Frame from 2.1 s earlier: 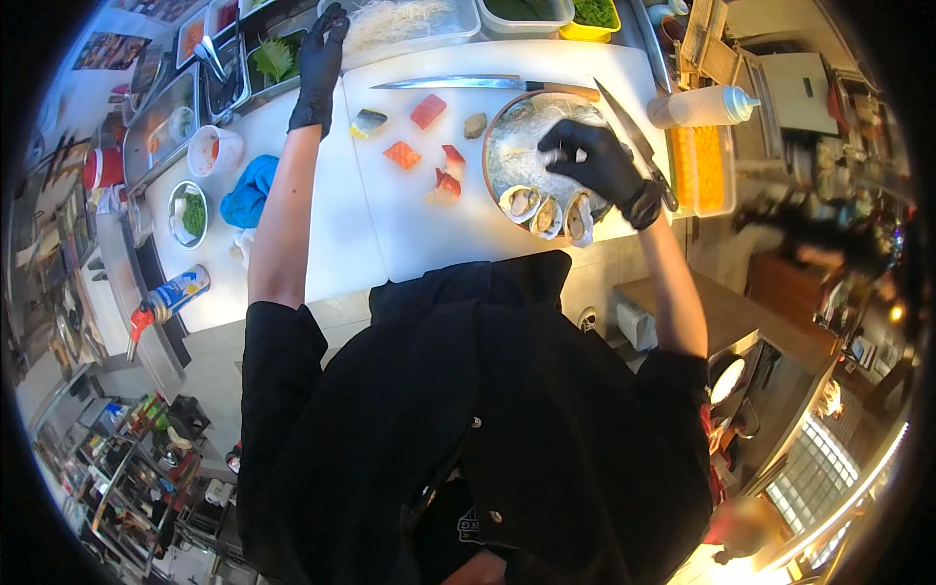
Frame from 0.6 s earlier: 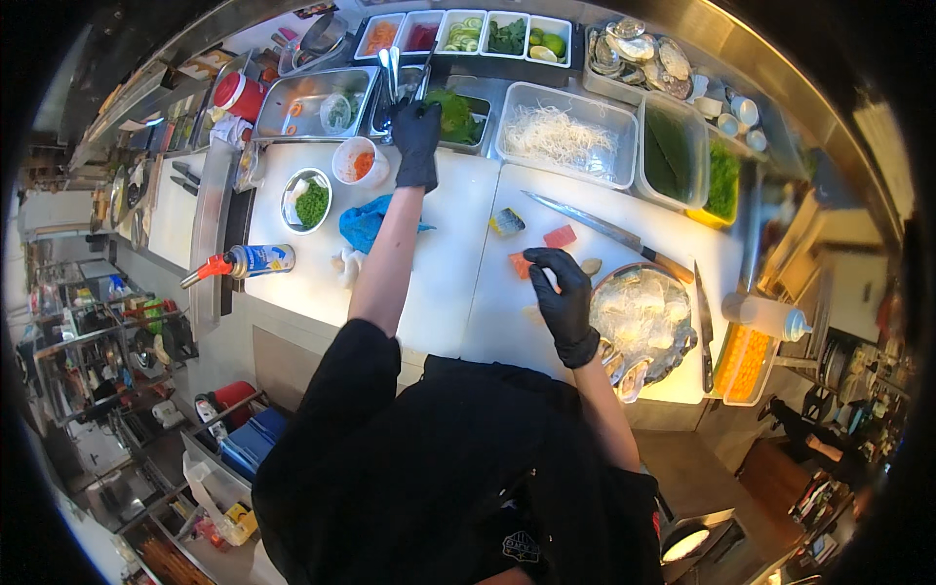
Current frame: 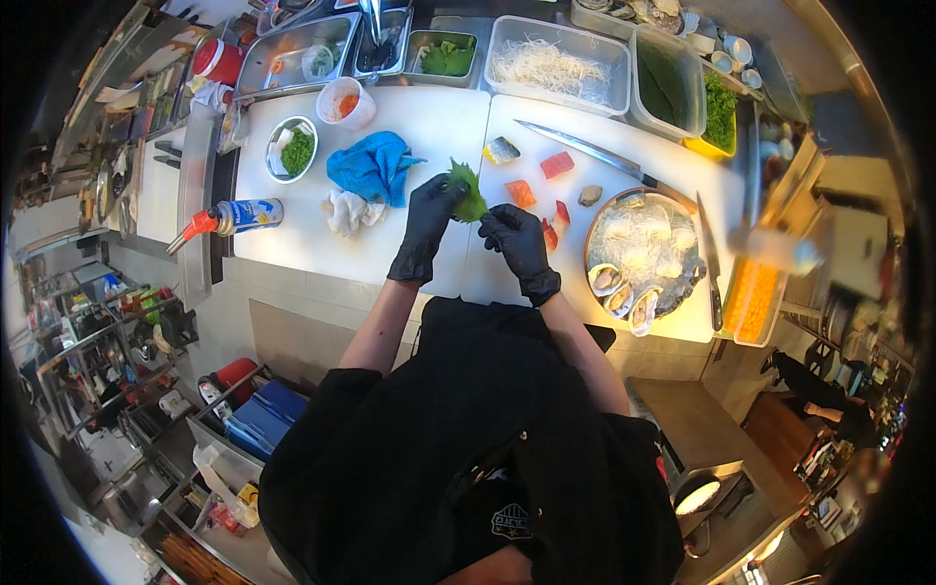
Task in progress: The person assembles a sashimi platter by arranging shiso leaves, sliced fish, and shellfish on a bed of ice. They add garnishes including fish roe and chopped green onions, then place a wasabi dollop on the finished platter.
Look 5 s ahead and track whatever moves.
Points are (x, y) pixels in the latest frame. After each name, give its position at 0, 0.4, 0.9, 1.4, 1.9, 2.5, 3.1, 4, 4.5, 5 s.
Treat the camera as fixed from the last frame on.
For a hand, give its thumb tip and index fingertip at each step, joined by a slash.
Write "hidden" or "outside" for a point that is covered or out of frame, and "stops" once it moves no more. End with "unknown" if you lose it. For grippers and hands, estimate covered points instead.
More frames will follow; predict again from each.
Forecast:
large shiso leaf: hidden hidden hidden hidden hidden (442, 42) (459, 154) (460, 196) stops
left hand: (467, 192)/(471, 184) (488, 221)/(472, 185) (492, 216)/(470, 183) (486, 220)/(460, 188) (454, 137)/(441, 110) (441, 48)/(435, 38) (469, 172)/(458, 153) (457, 201)/(421, 170) (443, 58)/(440, 51) (437, 57)/(432, 37)
right hand: (484, 220)/(481, 222) (487, 237)/(487, 230) (491, 224)/(494, 222) (499, 169)/(487, 169) (444, 76)/(441, 59) (517, 184)/(512, 168) (476, 189)/(480, 185) (451, 29)/(435, 14) (514, 82)/(501, 74) (529, 202)/(522, 186)

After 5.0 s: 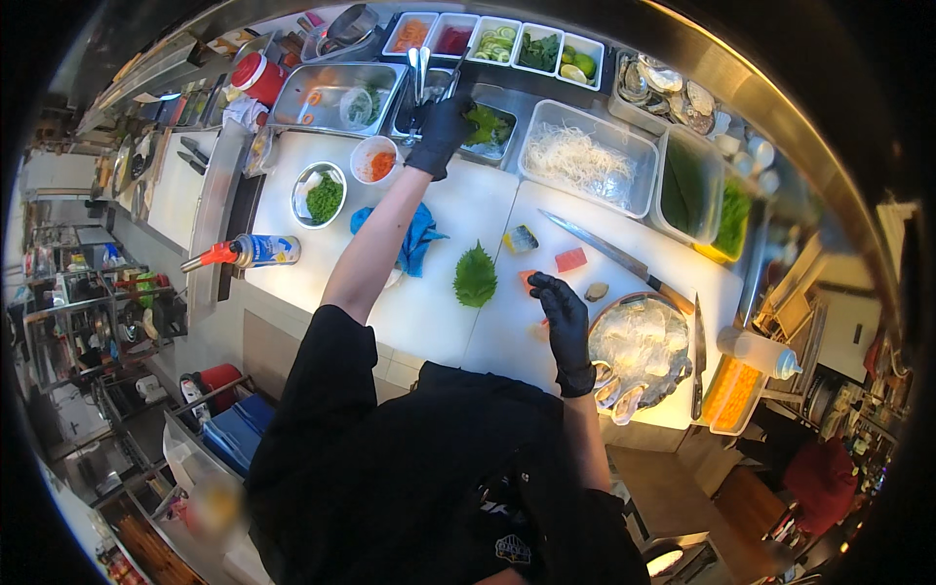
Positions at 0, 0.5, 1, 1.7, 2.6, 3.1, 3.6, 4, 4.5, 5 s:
bunch of shiso leaves: (484, 126) (474, 243) (482, 247) (458, 193) (482, 127) stops
pointed shiso leaf: hidden hidden hidden (521, 237) (498, 355) (496, 379) (410, 374) (350, 337) (450, 348) (517, 337)
left hand: (473, 126)/(471, 104) (467, 245)/(465, 226) (492, 279)/(470, 207) (469, 203)/(447, 161) (508, 345)/(513, 335) (502, 362)/(503, 354) (412, 353)/(415, 342) (348, 321)/(356, 312) (449, 348)/(455, 339) (513, 359)/(516, 347)
right hand: (540, 296)/(536, 279) (504, 274)/(512, 253) (504, 270)/(507, 262) (527, 273)/(515, 276) (529, 342)/(527, 337) (513, 365)/(514, 367) (420, 352)/(416, 348) (337, 194)/(331, 188) (497, 249)/(492, 241) (537, 386)/(536, 375)

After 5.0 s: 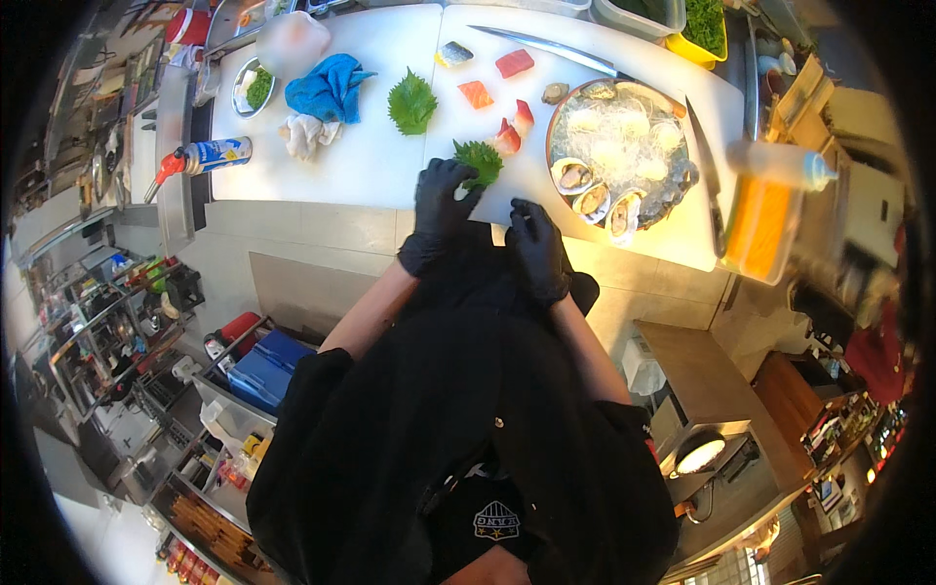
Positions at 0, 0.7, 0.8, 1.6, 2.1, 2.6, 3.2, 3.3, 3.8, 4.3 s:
pointed shiso leaf: (477, 162) (483, 167) (482, 166) (510, 177) (636, 114) stops
green shiso leaf: hidden hidden hidden (472, 155) (472, 155) (472, 155) (482, 168) stops
left hand: (478, 188)/(475, 171) (478, 176)/(477, 168) (477, 176)/(477, 168) (503, 193)/(503, 175) (624, 125)/(627, 100) (563, 112)/(566, 76) (465, 162)/(468, 149) (467, 163)/(468, 152) (463, 170)/(463, 167) (470, 168)/(474, 154)
right hand: (516, 219)/(513, 208) (500, 184)/(501, 173) (501, 183)/(503, 170) (514, 195)/(517, 183) (640, 129)/(656, 125) (660, 156)/(686, 145) (502, 172)/(508, 169) (503, 174)/(508, 171) (495, 170)/(499, 153) (493, 165)/(495, 157)

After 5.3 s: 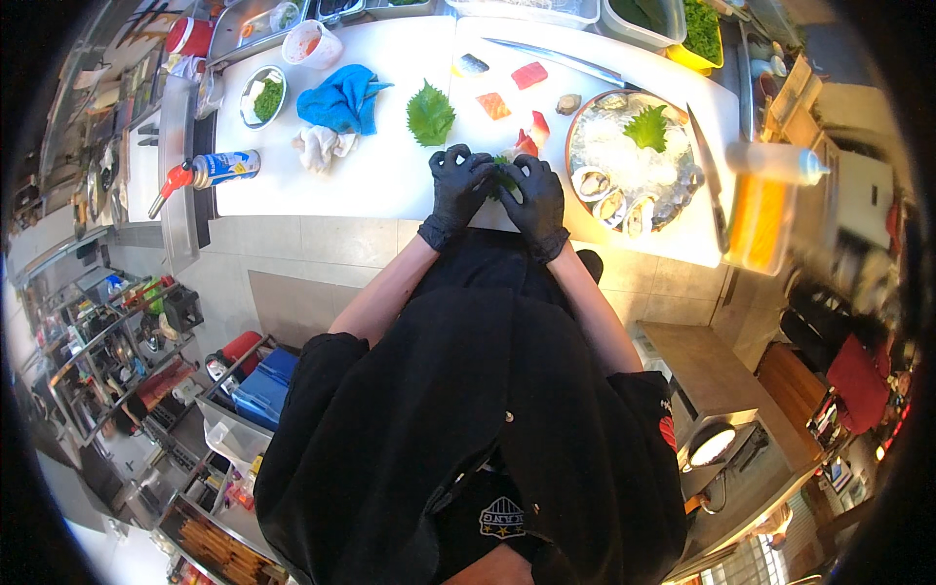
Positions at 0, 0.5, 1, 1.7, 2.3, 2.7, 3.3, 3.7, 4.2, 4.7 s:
green shiso leaf: (502, 175) (496, 175) (522, 178) (601, 124) stops
green shiso leaf: hidden hidden hidden (497, 172) (494, 177) (527, 186) (679, 135) (673, 139) stops
left hand: (488, 177)/(492, 167) (483, 185)/(487, 169) (500, 181)/(500, 150) (584, 135)/(574, 75) (489, 188)/(482, 171) (521, 208)/(521, 172) (670, 142)/(694, 103) (670, 141)/(698, 108) (527, 82)/(516, 46) (408, 120)/(403, 118)
right hand: (501, 188)/(505, 165) (495, 189)/(500, 165) (513, 191)/(520, 181) (604, 136)/(629, 123) (509, 184)/(516, 175) (541, 203)/(545, 184) (688, 148)/(702, 125) (677, 145)/(697, 115) (715, 190)/(725, 175) (434, 135)/(453, 124)

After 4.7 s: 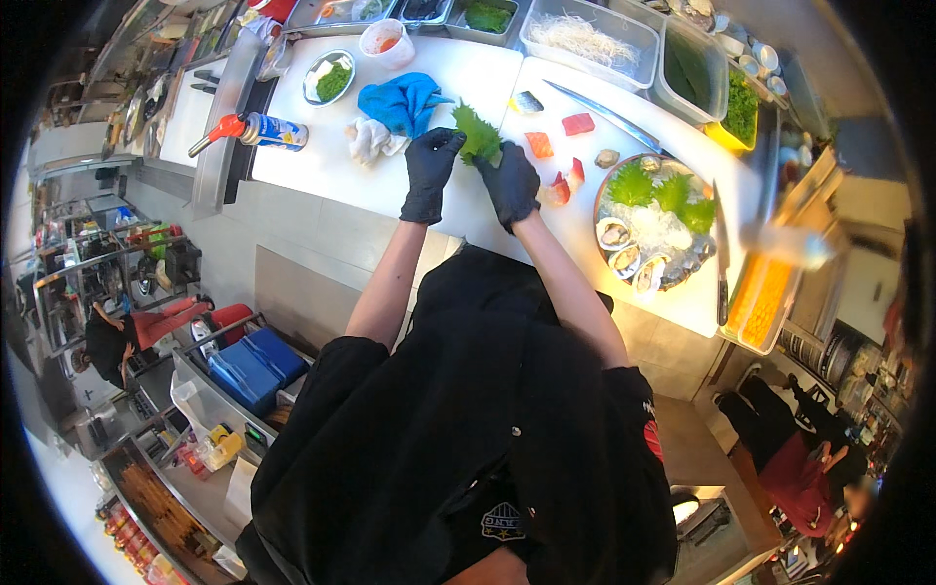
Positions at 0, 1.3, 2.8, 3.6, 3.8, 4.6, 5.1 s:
small shiso leaf: (465, 120) (451, 155) (688, 236) stops
large shiso leaf: (481, 140) (654, 215) stops
orange salmon slices: (540, 143) (540, 143) (540, 143) (540, 143) (540, 143) (509, 173) (508, 171)
left hand: (459, 138)/(454, 136) (619, 217)/(629, 173) (660, 240)/(686, 207) (544, 163)/(546, 137) (511, 160)/(525, 136) (498, 184)/(514, 160) (494, 170)/(489, 150)
right hand: (480, 158)/(498, 153) (652, 229)/(682, 215) (678, 249)/(705, 229) (708, 295)/(718, 291) (589, 271)/(593, 264) (510, 198)/(525, 171) (503, 173)/(510, 167)

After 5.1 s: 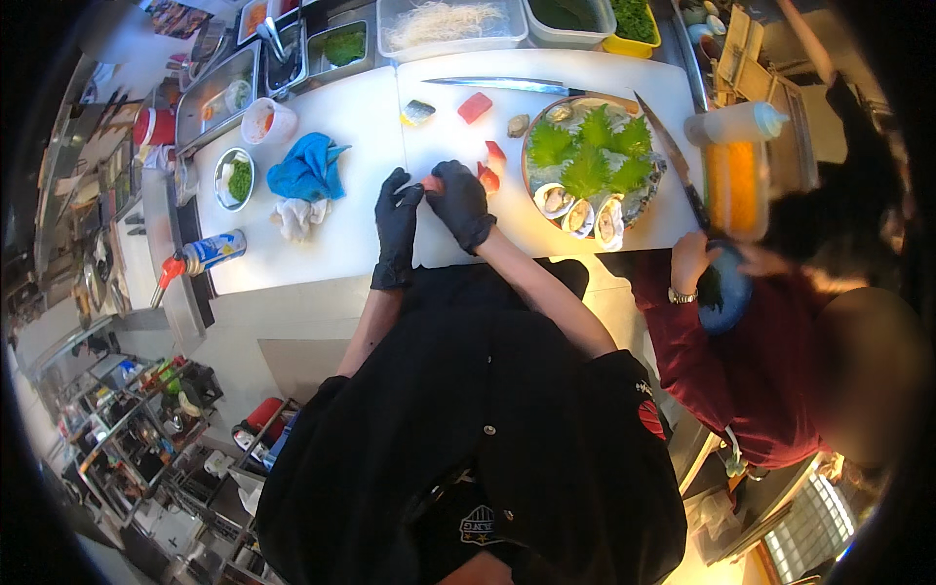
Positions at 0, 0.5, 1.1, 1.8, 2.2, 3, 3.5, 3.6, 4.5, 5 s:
orange salmon slices: (431, 184) (429, 170) (457, 176) (579, 173) (575, 172) (581, 177) stops
red and white surf clam slice: (487, 178) (487, 178) (487, 178) (487, 178) (487, 178) hidden hidden hidden (497, 187) (453, 189)
left hand: (419, 189)/(406, 172) (428, 167)/(421, 154) (448, 179)/(449, 166) (584, 184)/(578, 166) (573, 184)/(572, 156) (532, 172)/(533, 158) (486, 168)/(485, 162) (489, 175)/(485, 168) (495, 194)/(510, 174) (451, 193)/(453, 174)
right hand: (429, 187)/(433, 178) (428, 182)/(443, 154) (451, 192)/(467, 163) (579, 191)/(595, 165) (587, 180)/(595, 157) (600, 179)/(603, 171) (481, 154)/(484, 141) (487, 150)/(489, 139) (506, 230)/(512, 223) (504, 239)/(507, 229)

